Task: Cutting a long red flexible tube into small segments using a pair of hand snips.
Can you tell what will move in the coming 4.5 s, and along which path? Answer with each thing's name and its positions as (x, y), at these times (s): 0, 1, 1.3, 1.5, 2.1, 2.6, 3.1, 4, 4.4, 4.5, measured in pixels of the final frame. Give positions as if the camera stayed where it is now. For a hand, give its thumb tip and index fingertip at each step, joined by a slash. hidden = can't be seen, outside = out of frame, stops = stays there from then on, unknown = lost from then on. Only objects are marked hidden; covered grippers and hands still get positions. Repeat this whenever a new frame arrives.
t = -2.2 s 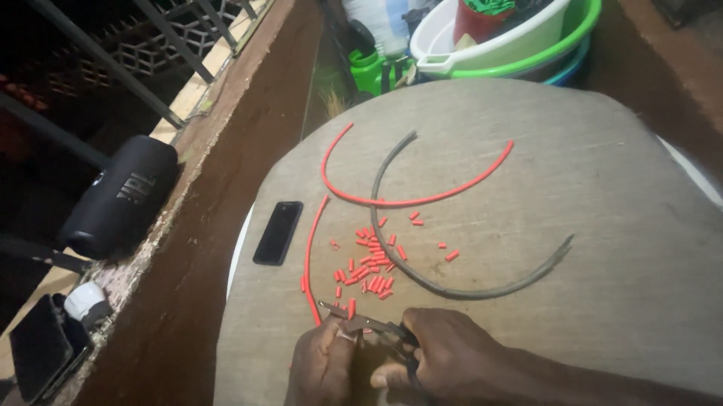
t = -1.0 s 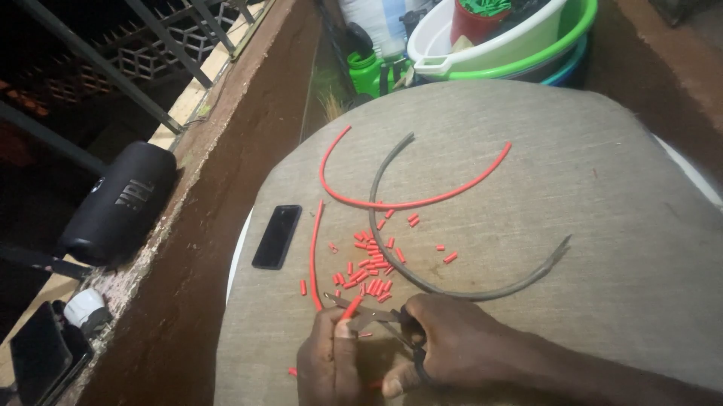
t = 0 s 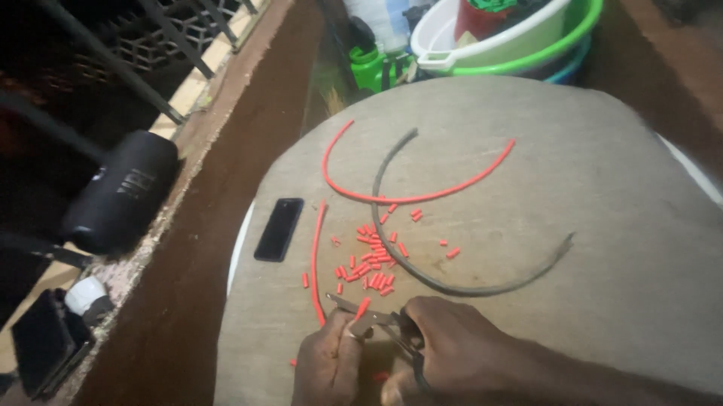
red flexible tube: (319, 309) (307, 307) (307, 289) (306, 289) (316, 297) (308, 297) (308, 308) (293, 306) stops
black-handled metal snips: (386, 323) (387, 317) (397, 298) (398, 298) (394, 311) (384, 317) (390, 316) (391, 302) (393, 305) (392, 312)
left hand: (351, 326)/(373, 325) (349, 325)/(372, 313) (343, 324)/(358, 298) (334, 312)/(336, 282) (349, 316)/(366, 318) (340, 315)/(350, 319) (354, 317)/(364, 324) (337, 328)/(349, 304) (331, 314)/(347, 301) (335, 314)/(351, 299)
right hand: (383, 395)/(412, 349) (385, 357)/(418, 341) (387, 345)/(420, 327) (385, 349)/(421, 330) (389, 379)/(416, 345) (375, 371)/(418, 345) (378, 377)/(417, 339) (380, 365)/(417, 327) (383, 371)/(419, 336) (381, 381)/(416, 342)

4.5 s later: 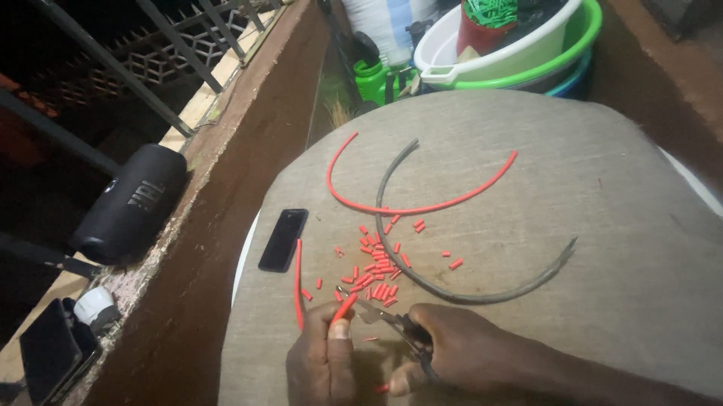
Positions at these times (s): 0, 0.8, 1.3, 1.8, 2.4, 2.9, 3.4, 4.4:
red flexible tube: (300, 318) (306, 328) (307, 327) (312, 328) (310, 297) (291, 383) outside (394, 392)
black-handled metal snips: (395, 321) (389, 326) (389, 326) (400, 326) (410, 281) (400, 276) (383, 368) (392, 317)
left hand: (338, 323)/(355, 308) (347, 330)/(362, 337) (352, 328)/(367, 341) (372, 341)/(394, 315) (342, 341)/(347, 320) unknown
right hand: (384, 390)/(419, 352) (380, 386)/(418, 357) (382, 377)/(420, 355) (385, 375)/(410, 344) (398, 336)/(426, 317) (391, 326)/(412, 313) (384, 389)/(404, 364) (388, 358)/(384, 327)

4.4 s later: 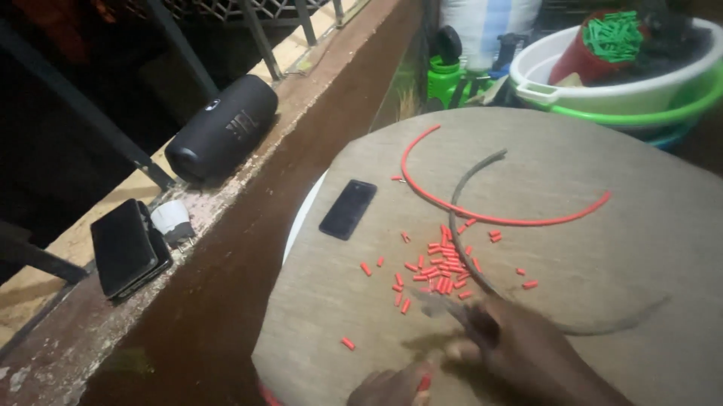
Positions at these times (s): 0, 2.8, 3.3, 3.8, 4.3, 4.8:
red flexible tube: (423, 386) (340, 390) (352, 387) (451, 370) (428, 341) (466, 353)
black-handled metal snips: (463, 315) hidden hidden outside (491, 392) (483, 373)
left hand: (425, 397)/(428, 376) (441, 403)/outside (442, 397)/outside (446, 384)/(456, 398) (421, 355)/(438, 334) (470, 357)/(483, 363)

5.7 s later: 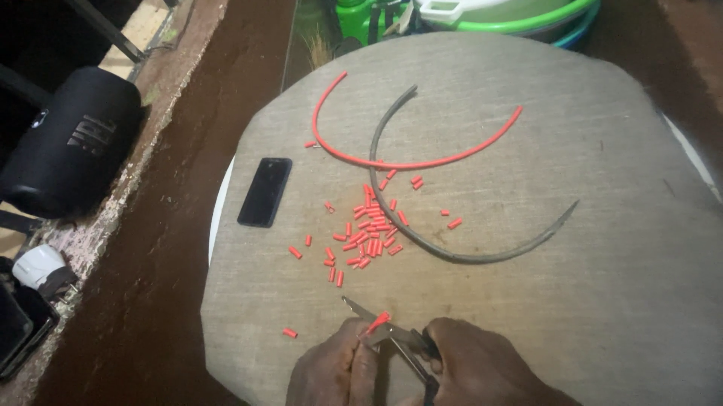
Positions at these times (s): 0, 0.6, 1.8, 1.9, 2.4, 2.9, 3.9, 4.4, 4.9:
red flexible tube: (376, 324) (363, 331) (379, 331) (378, 329) (376, 328) (350, 325) (290, 394) (292, 395) (266, 395)
black-handled metal snips: (398, 335) (404, 346) (407, 341) (407, 341) (400, 340) (412, 340) (408, 335) (405, 338) (401, 339)
left hand: (364, 339)/(388, 340) (361, 339)/(379, 319) (378, 340)/(392, 340) (376, 336)/(410, 345) (377, 332)/(400, 359) (348, 340)/(367, 306) (373, 345)/(398, 337) (426, 368)/(398, 328) (373, 339)/(393, 348)
right hand: (421, 389)/(442, 369) (425, 402)/(446, 382) (422, 399)/(441, 376) (404, 399)/(452, 377) (403, 392)/(447, 369) (424, 400)/(442, 375) outside/(450, 367) (401, 390)/(453, 378) (402, 396)/(448, 378)

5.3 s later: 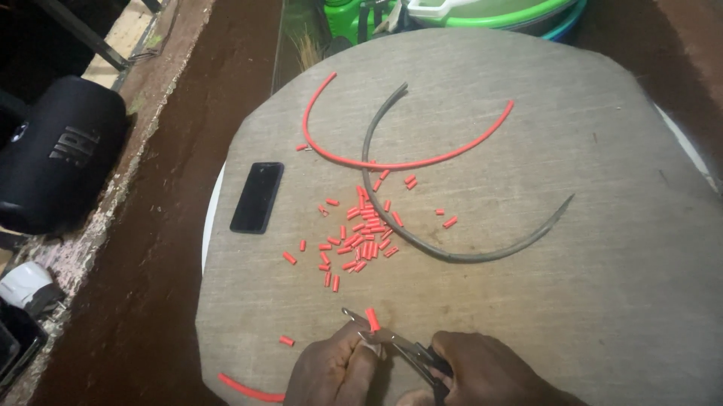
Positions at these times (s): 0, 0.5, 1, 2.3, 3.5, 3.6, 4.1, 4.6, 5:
red flexible tube: (277, 397) (282, 396) (276, 397) (281, 385) (278, 377) (285, 374) (292, 369) (290, 368) (285, 367)
black-handled metal snips: (402, 346) (412, 350) (425, 334) (406, 347) (436, 333) (435, 330) (412, 333) stops
left hand: (374, 333)/(398, 350) (376, 347)/(389, 367) (356, 327)/(373, 300) (375, 346)/(390, 354) (356, 321)/(361, 294) (359, 331)/(365, 306) (380, 327)/(386, 339) (376, 330)/(384, 340) (377, 338)/(387, 345)
right hand: (403, 403)/(453, 382) outside/(451, 388) (443, 391)/(466, 359) (432, 399)/(462, 383) (436, 398)/(474, 383) (431, 400)/(470, 382) (436, 395)/(453, 373) (399, 390)/(462, 373) (423, 398)/(459, 374)

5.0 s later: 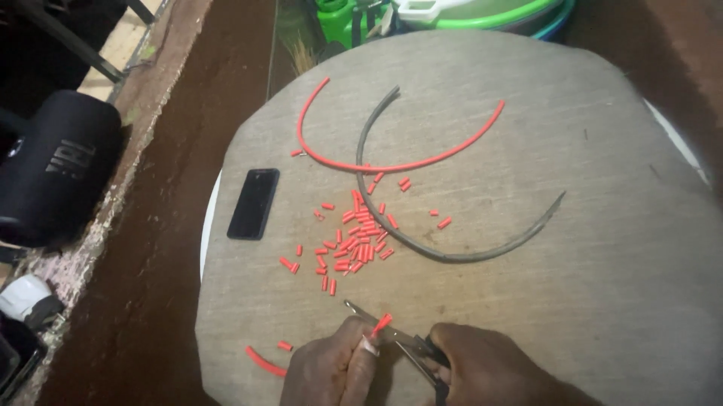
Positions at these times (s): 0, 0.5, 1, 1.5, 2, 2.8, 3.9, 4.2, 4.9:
red flexible tube: (280, 372) (276, 373) (282, 362) (299, 349) (293, 347) (288, 351) (304, 347) stops
black-handled metal snips: (403, 338) (406, 343) (430, 337) (406, 335) stops
left hand: (372, 341)/(382, 348) (369, 337)/(376, 354) (354, 331)/(371, 327) (373, 343)/(389, 327) (368, 337)/(384, 346) (373, 341)/(387, 356) (381, 343)/(390, 352) (372, 340)/(387, 349) (381, 338)/(374, 362)
right hand: (419, 399)/(455, 374) (408, 395)/(448, 379) (431, 401)/(467, 384) (425, 395)/(437, 358) (399, 391)/(454, 376) (401, 391)/(446, 376) outside/(429, 368) (392, 398)/(446, 374) (404, 388)/(462, 371)

